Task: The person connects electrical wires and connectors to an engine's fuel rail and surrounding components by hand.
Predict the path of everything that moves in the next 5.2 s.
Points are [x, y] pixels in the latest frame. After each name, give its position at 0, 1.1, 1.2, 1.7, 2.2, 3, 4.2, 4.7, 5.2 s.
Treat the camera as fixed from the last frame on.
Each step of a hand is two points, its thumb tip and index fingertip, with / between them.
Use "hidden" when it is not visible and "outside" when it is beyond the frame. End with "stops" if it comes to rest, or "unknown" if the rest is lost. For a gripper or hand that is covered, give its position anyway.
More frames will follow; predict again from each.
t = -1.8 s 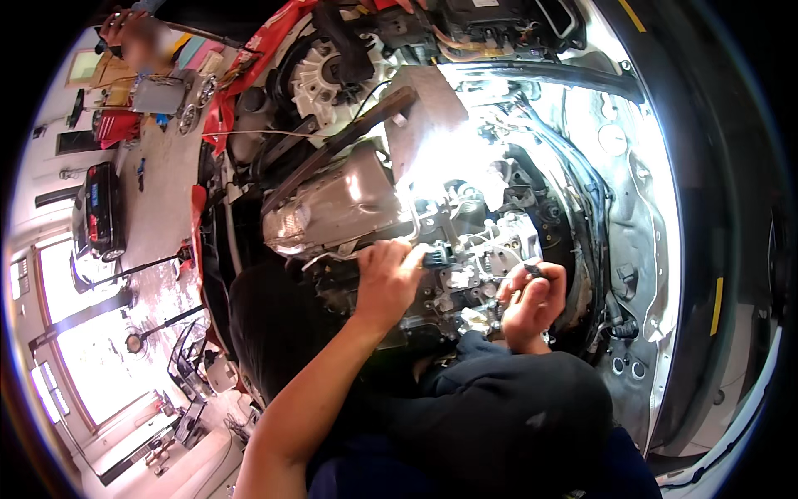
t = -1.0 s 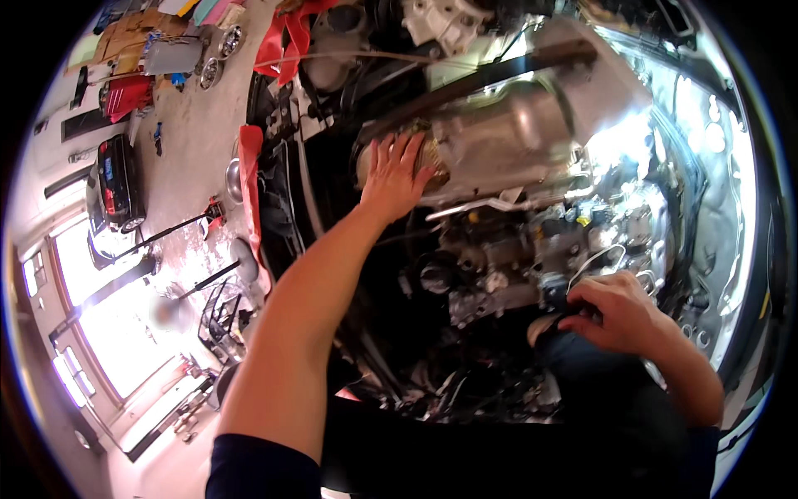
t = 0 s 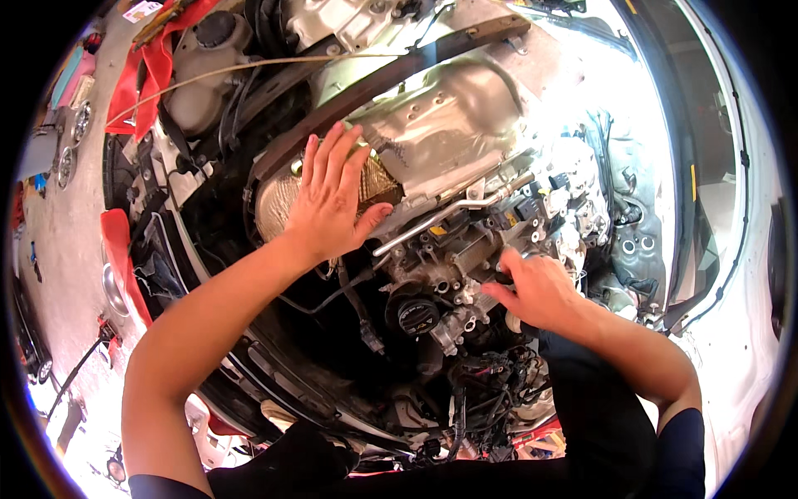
metal work lamp on curved arm: [504, 40] [500, 44] [517, 43] [590, 69] [339, 164] [314, 156] stops
wire puller with black taped handle: [506, 262] hidden hidden hidden [530, 263] [486, 241] [501, 270] [498, 271] [502, 255]
left hand: [384, 201]/[367, 147] [408, 85]/[376, 73] [413, 82]/[381, 71] [392, 98]/[375, 61] [215, 240]/[203, 212] [195, 233]/[182, 208] [462, 273]/[456, 270] [454, 281]/[453, 271] [460, 273]/[461, 270]
right hand: [487, 293]/[511, 274] [476, 281]/[466, 243] [486, 284]/[477, 244] [483, 271]/[472, 245] [519, 273]/[525, 256] [514, 255]/[499, 242] [513, 249]/[500, 243] [496, 245]/[495, 236] [505, 240]/[486, 226]

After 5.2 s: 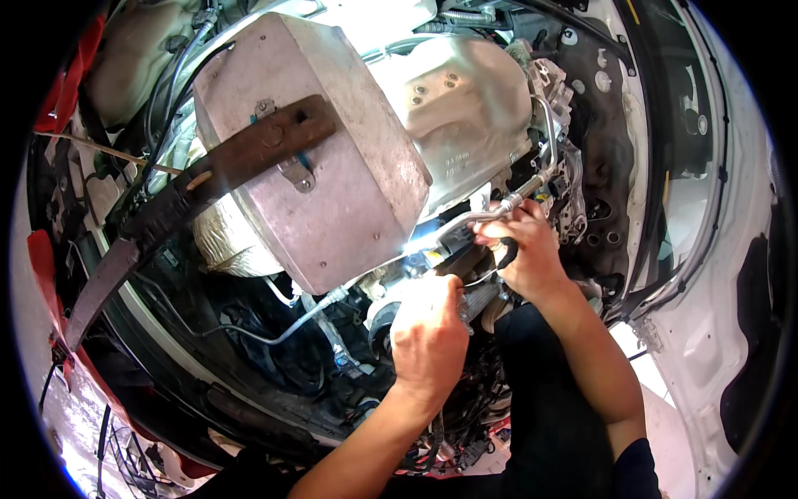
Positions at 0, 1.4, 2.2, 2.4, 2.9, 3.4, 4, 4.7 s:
wire puller with black taped handle: [494, 267] [484, 294] [499, 288] [505, 278] [495, 275] [502, 270] [491, 277] [481, 255]
left hand: [454, 292]/[456, 289] [476, 315]/[465, 297] [460, 307]/[459, 289] [460, 298]/[459, 290] [458, 298]/[455, 273] [473, 314]/[462, 272] [469, 310]/[462, 273] [349, 297]/[356, 289]
right hand: [495, 249]/[478, 235] [480, 346]/[492, 323] [493, 307]/[524, 325] [493, 294]/[524, 307] [491, 284]/[521, 273] [490, 277]/[513, 268] [487, 287]/[494, 274] [479, 260]/[505, 248]

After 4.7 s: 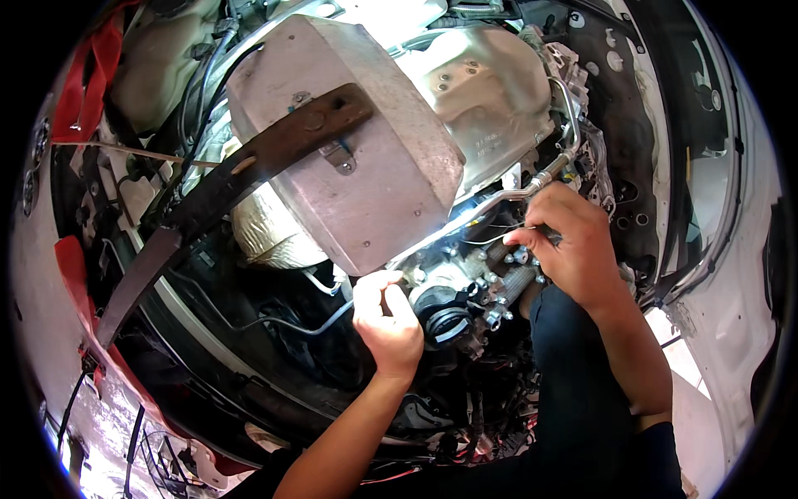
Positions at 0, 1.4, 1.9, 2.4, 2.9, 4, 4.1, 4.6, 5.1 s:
wire puller with black taped handle: [514, 232] [523, 230] [519, 231] [501, 228] [507, 231] [556, 267] [555, 266] [547, 267] [537, 248]
left hand: [387, 284]/[394, 277] [418, 281]/[417, 250] [415, 274]/[412, 256] [422, 271]/[416, 252] [444, 269]/[427, 244] [522, 295]/[498, 238] [525, 286]/[510, 235] [517, 291]/[515, 244] [520, 292]/[487, 251]
right hand: [512, 237]/[537, 224] [486, 245]/[507, 223] [468, 245]/[478, 216] [463, 243]/[467, 226] [471, 246]/[480, 214] [517, 272]/[534, 276] [515, 271]/[529, 272] [512, 272]/[518, 243] [500, 251]/[507, 231]

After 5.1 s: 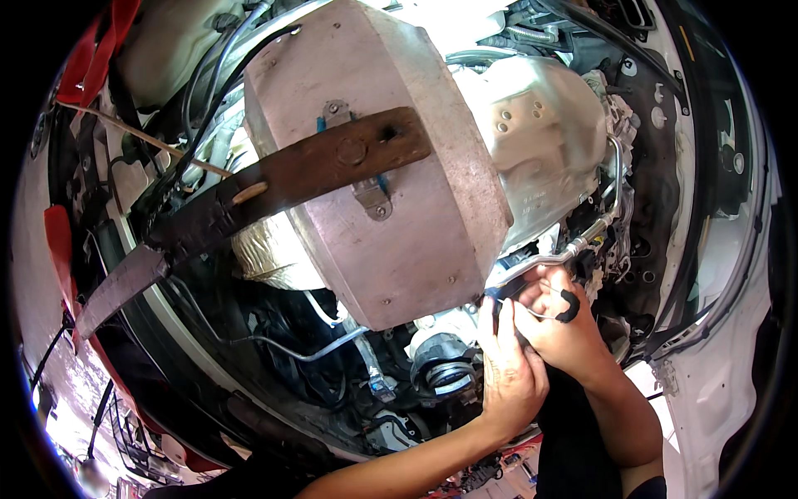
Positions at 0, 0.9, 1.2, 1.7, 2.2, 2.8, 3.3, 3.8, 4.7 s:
wire puller with black taped handle: [554, 308] [536, 321] [525, 309] [524, 291] [547, 291] [539, 288] [542, 276] [549, 311] [503, 327]
left hand: [526, 348]/[503, 303] [515, 366]/[506, 295] [501, 347]/[489, 286] [507, 344]/[505, 279] [520, 342]/[523, 307] [398, 298]/[406, 285] [432, 317]/[412, 293] [528, 329]/[527, 289] [522, 361]/[543, 338]
right hand: [516, 305]/[527, 284] [516, 311]/[511, 309] [515, 312]/[517, 304] [502, 308]/[507, 295] [533, 293]/[541, 279] [521, 299]/[531, 274] [518, 299]/[530, 276] [513, 290]/[521, 245] [505, 297]/[501, 259]

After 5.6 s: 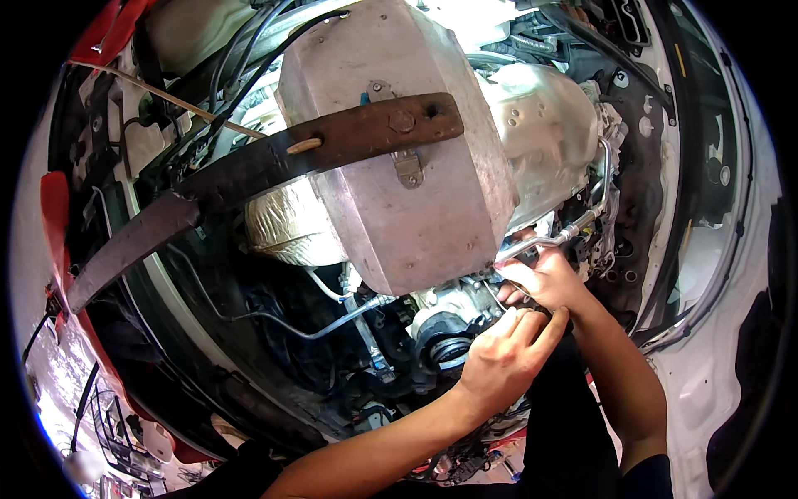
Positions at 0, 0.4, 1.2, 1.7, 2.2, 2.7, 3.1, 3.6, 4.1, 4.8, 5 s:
wire puller with black taped handle: [501, 304] [556, 297] [510, 300] [528, 299] [546, 283] [530, 280] [512, 268] [534, 262] [526, 261] [508, 282] [507, 277]
left hand: [538, 336]/[560, 306] [541, 306]/[547, 277] [516, 304]/[507, 304] [534, 301]/[522, 299] [529, 302]/[530, 272] [448, 304]/[450, 297] [414, 291]/[418, 286] [401, 283]/[409, 270] [425, 280]/[431, 266] [435, 309]/[425, 283] [507, 346]/[479, 294]
right hand: [497, 265]/[498, 252] [519, 267]/[504, 254] [515, 296]/[520, 271] [507, 297]/[500, 309] [495, 304]/[497, 299] [508, 294]/[494, 288] [503, 300]/[489, 292] [501, 297]/[491, 292] [500, 296]/[494, 294] [499, 300]/[502, 299] [498, 293]/[506, 296]

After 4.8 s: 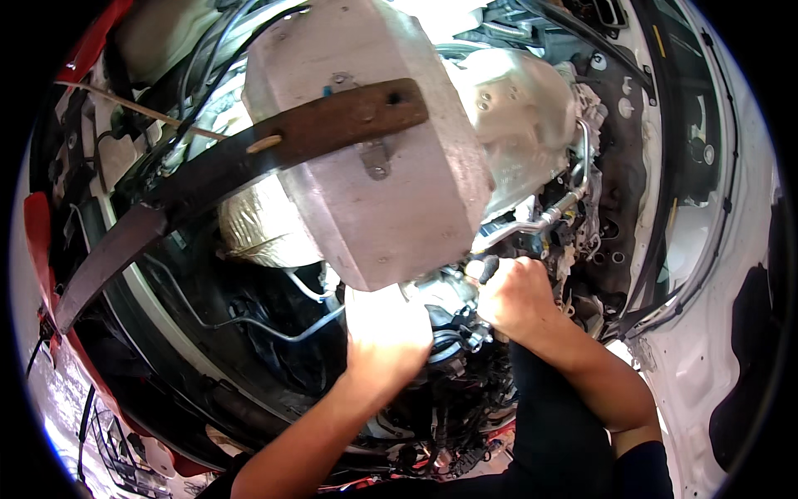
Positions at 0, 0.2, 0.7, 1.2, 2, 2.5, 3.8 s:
wire puller with black taped handle: [486, 269] [485, 265] [537, 288] hidden hidden [525, 274] [515, 256]
left hand: [413, 303]/[400, 278] [490, 336]/[455, 285] [527, 310]/[514, 277] [546, 293]/[547, 244] [536, 287]/[532, 255] [515, 305]/[514, 282] [506, 301]/[505, 279]
right hand: [479, 289]/[482, 288] [476, 282]/[486, 285] [524, 318]/[521, 313] [539, 304]/[509, 314] [535, 289]/[515, 296] [536, 270]/[520, 276] [522, 252]/[503, 256]

